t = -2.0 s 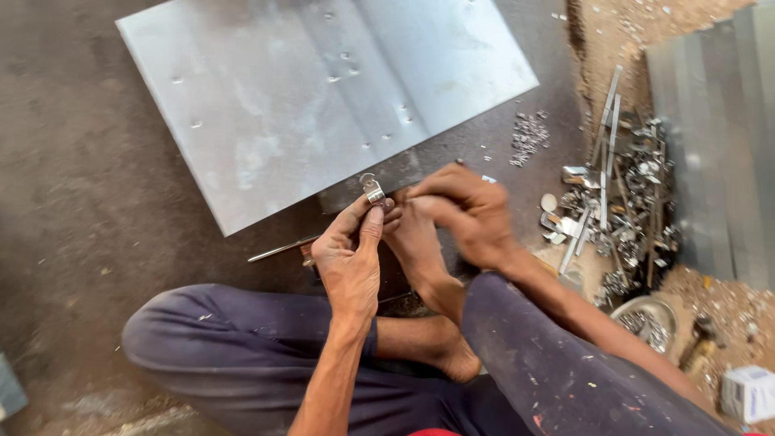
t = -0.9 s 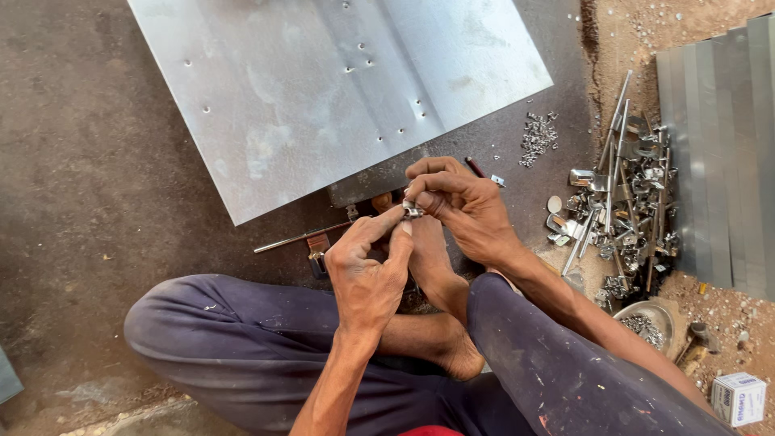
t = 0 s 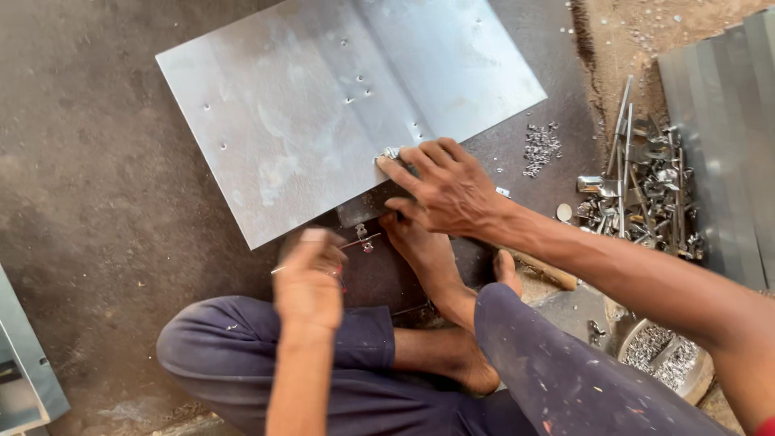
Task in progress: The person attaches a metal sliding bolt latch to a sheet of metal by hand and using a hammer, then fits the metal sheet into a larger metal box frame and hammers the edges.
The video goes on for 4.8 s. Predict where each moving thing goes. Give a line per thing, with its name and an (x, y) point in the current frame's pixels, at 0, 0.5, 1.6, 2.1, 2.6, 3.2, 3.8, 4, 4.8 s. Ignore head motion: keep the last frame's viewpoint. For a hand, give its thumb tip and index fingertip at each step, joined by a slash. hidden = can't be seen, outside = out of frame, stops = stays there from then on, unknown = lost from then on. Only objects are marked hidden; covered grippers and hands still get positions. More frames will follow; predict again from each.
galvanized sheet metal door panel: (351, 103) (519, 8) (316, 102) (282, 56) (296, 120) (292, 120) (288, 123) (288, 124) (275, 127)
wooden-handled hammer: (533, 263) (533, 263) (533, 263) (533, 263) (533, 263) (533, 263) (533, 263) (533, 263) (440, 217)
steel anvil block: (366, 206) (366, 206) (366, 206) (364, 110) hidden hidden hidden hidden hidden
left hand: (317, 224)/(323, 223) (459, 173)/(469, 150) (348, 150)/(361, 146) (300, 89)/(307, 92) (371, 207)/(368, 213) (373, 208)/(371, 213) (366, 208)/(365, 214) (370, 206)/(366, 210) (358, 201)/(333, 188)
right hand: (396, 203)/(389, 162) (546, 75)/(579, 49) (419, 190)/(416, 164) (341, 120)/(384, 91) (444, 163)/(447, 161) (442, 157)/(447, 158) (439, 156)/(444, 153) (438, 154)/(441, 151) (480, 258)/(475, 245)

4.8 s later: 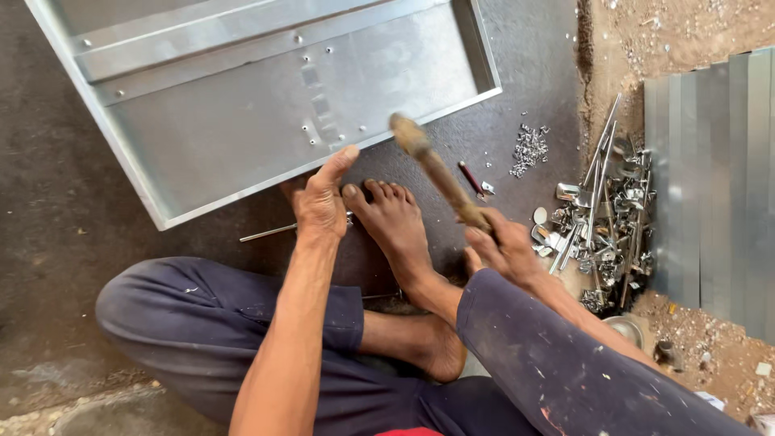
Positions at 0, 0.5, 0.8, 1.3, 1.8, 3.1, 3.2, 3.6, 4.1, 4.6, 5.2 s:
galvanized sheet metal door panel: (266, 61) (280, 54) (277, 55) (297, 51) (343, 20) (332, 13) stops
wooden-handled hammer: (442, 176) (528, 140) (566, 138) (485, 6) (473, 115) (487, 189) (509, 202) (480, 176) stops
small metal bolt catch bracket: (487, 188) (487, 188) (487, 188) (487, 188) (487, 188) (487, 188) (487, 188) (511, 182) (455, 180) (457, 175) (459, 196)
left hand: (349, 157)/(322, 140) (358, 150)/(317, 127) (357, 155)/(314, 128) (328, 127)/(328, 134) (368, 129)/(326, 98) (408, 163)/(397, 177) (482, 179)/(480, 167) (505, 187)/(508, 180) (453, 190)/(454, 171) (461, 194)/(454, 174) (465, 204)/(445, 167)
right hand: (469, 231)/(464, 218) (368, 204)/(360, 186) (369, 207)/(361, 189) (435, 106)/(464, 80) (469, 183)/(475, 198) (484, 234)/(500, 234) (498, 231)/(497, 222) (537, 180)/(543, 169) (501, 175)/(506, 165) (473, 189)/(477, 179) (472, 190)/(468, 192)

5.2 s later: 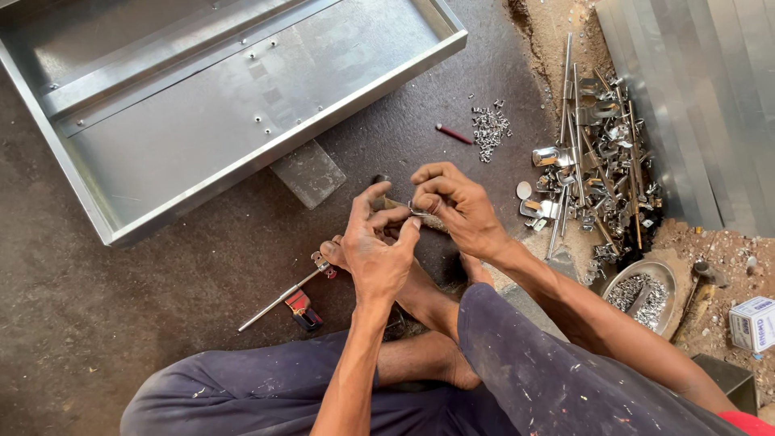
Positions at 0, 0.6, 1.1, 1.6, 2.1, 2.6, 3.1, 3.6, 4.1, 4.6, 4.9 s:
galvanized sheet metal door panel: (218, 70) (218, 70) (202, 55) (154, 5) outside (287, 83) (289, 63) (266, 101) (277, 105) stops
wooden-handled hammer: (426, 220) (426, 220) (426, 220) (426, 220) (426, 220) (426, 220) (426, 220) (426, 220) (463, 227) (397, 190) (391, 189)
small metal hasp with ring: hidden hidden (308, 27) outside outside hidden hidden hidden hidden hidden hidden
small metal bolt catch bracket: (412, 208) (413, 221) (346, 152) outside outside hidden hidden hidden hidden hidden hidden
left hand: (416, 218)/(387, 186) (381, 217)/(372, 194) (192, 103)/(181, 27) outside outside (297, 187)/(298, 163) (289, 156)/(288, 151) (345, 214)/(322, 190) (335, 219)/(343, 206) (334, 215)/(345, 200) (334, 214)/(337, 201)
right hand: (420, 200)/(419, 201) (417, 205)/(404, 205) (374, 159)/(366, 138) outside (206, 6)/outside (333, 114)/(327, 127) (344, 127)/(350, 128) (375, 178)/(394, 157) (500, 245)/(500, 237) (446, 233)/(444, 238) (437, 226)/(449, 239)

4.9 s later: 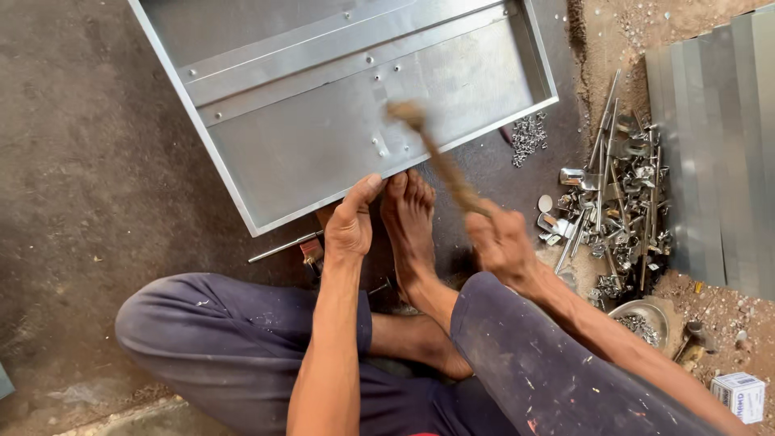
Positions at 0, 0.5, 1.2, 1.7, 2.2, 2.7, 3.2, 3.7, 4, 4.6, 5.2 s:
galvanized sheet metal door panel: (343, 73) (336, 80) (377, 58) (357, 33) (362, 43) (355, 42) (378, 53) (383, 53) (370, 52) (374, 52) (375, 31)
wooden-handled hammer: (442, 163) (441, 170) (459, 165) (449, 165) (438, 164) (438, 164) (504, 208) (454, 163) (447, 164) (472, 137) (475, 184)
left hand: (370, 184)/(374, 173) (363, 183)/(365, 168) (341, 129)/(351, 125) (328, 96)/(329, 101) (365, 172)/(373, 161) (291, 129)/(252, 114) (295, 130)/(260, 111) (303, 124)/(269, 103) (294, 127)/(259, 108) (293, 125)/(256, 109) (294, 123)/(250, 114)
right hand: (470, 213)/(475, 231) (466, 214)/(477, 226) (444, 186)/(450, 150) (378, 195)/(363, 160) (425, 151)/(419, 132) (450, 182)/(453, 152) (531, 270)/(528, 244) (488, 220)/(477, 215) (484, 219)/(476, 224) (502, 200)/(500, 211) (487, 238)/(484, 234)

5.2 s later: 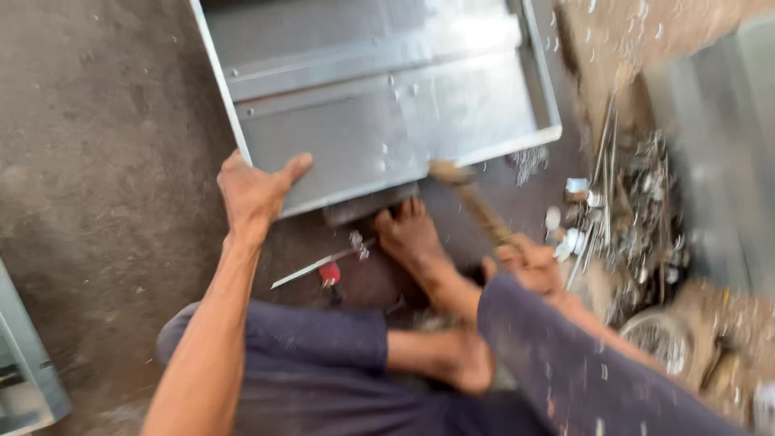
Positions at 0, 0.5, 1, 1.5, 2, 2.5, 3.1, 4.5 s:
galvanized sheet metal door panel: (378, 75) (445, 46) (410, 107) (372, 130) stops
wooden-handled hammer: (478, 208) (464, 202) (504, 259) stops
sliding bolt latch: (327, 265) (327, 265) (327, 265) (297, 232) (261, 180) (405, 134) (340, 111) (337, 118)
small metal hasp with ring: hidden hidden (279, 103) (296, 129) (296, 129) (296, 129) (296, 129) hidden
small metal bolt catch bracket: hidden hidden (309, 128) (326, 155) (326, 155) (326, 155) hidden hidden
left hand: (306, 162)/(267, 156) (344, 115)/(328, 85) (313, 230)/(309, 221) (293, 240)/(286, 219) (253, 178)/(248, 169) (446, 135)/(447, 126) (364, 108)/(366, 104) (357, 123)/(351, 112)
right hand: (494, 260)/(492, 256) (472, 247)/(473, 233) (506, 232)/(485, 184) (537, 202)/(532, 211) (535, 141)/(537, 135) (530, 141)/(525, 132) (522, 136)/(523, 128) (361, 101)/(364, 100)

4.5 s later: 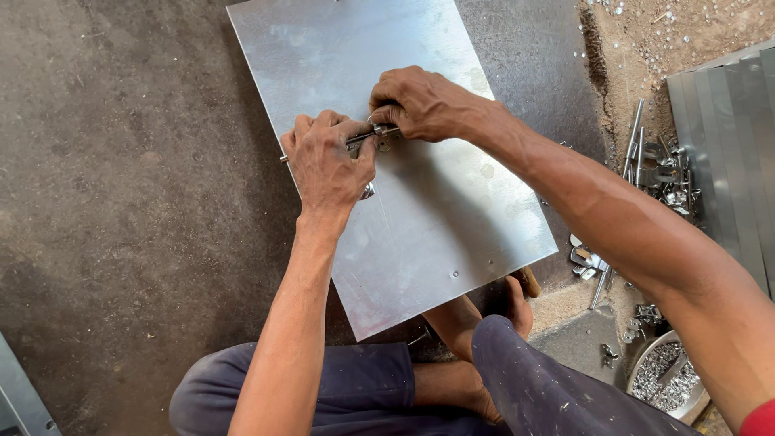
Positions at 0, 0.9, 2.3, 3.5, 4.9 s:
galvanized sheet metal door panel: (390, 145) (390, 145) (615, 96) (286, 195) (341, 180)
steel anvil block: (321, 264) (321, 264) (321, 264) (396, 231) hidden
sliding bolt latch: (354, 140) (339, 151) hidden (386, 212) hidden
left hand: (374, 140)/(367, 128) (370, 140)/(372, 126) (617, 282)/(762, 223) (289, 210)/(303, 175) (343, 231)/(359, 216)
right hand: (378, 114)/(381, 112) (388, 138)/(395, 115) (625, 150)/(595, 114) (392, 259)/(397, 170) (499, 203)/(505, 190)

